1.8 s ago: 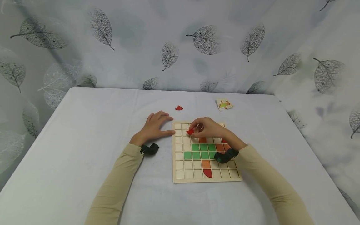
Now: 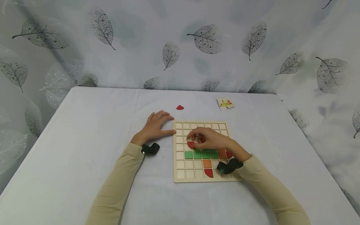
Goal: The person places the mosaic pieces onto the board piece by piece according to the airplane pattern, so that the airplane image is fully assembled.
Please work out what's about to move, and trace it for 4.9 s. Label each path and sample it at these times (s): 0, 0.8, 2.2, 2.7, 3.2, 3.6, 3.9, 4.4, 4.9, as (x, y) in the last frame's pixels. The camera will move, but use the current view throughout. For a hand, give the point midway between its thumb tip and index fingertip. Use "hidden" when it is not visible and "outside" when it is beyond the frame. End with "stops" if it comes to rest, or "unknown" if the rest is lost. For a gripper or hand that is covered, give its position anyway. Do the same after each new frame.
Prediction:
right hand: (192, 143) (192, 147) (191, 148) (190, 142) (190, 134) (187, 128) (186, 123) (185, 117) (184, 112)

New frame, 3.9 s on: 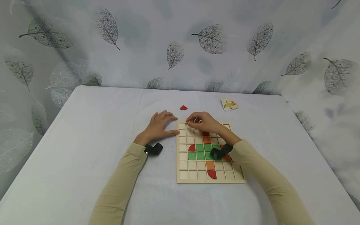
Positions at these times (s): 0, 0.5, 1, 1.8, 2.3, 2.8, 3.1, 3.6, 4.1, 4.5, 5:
red quarter-circle mosaic piece: (183, 108) (183, 108) (183, 108) (183, 108) (185, 111) (188, 113) (189, 113) (191, 116) stops
right hand: (189, 123) (188, 117) (188, 113) (186, 108) (187, 112) (187, 114) (189, 115) (191, 116) (192, 116) stops

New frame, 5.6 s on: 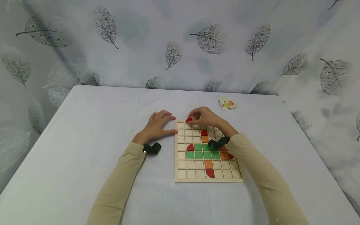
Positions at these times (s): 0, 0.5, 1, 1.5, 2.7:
red quarter-circle mosaic piece: (188, 121) (189, 126) (187, 133) (185, 140) (182, 156)
right hand: (190, 121) (190, 128) (188, 135) (187, 142) (183, 157)

